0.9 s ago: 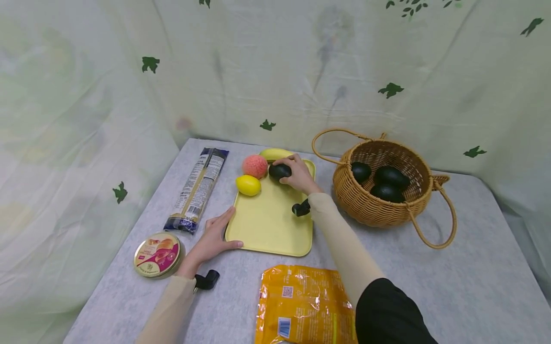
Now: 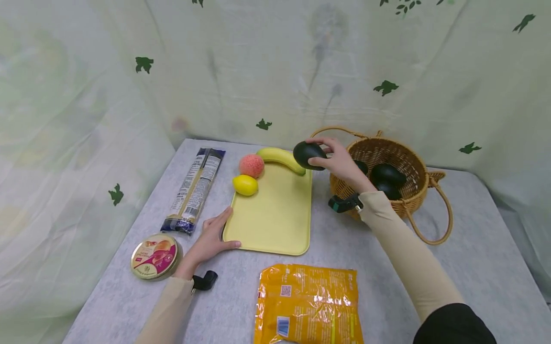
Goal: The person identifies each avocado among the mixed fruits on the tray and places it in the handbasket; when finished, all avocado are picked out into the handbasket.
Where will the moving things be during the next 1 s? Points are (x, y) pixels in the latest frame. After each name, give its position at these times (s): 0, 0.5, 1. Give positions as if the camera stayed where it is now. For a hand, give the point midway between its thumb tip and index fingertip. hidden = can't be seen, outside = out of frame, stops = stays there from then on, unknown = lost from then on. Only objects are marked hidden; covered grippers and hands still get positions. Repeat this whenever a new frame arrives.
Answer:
dark green avocado: (309, 156) (361, 152) (379, 158)
right hand: (299, 151) (354, 144) (371, 150)

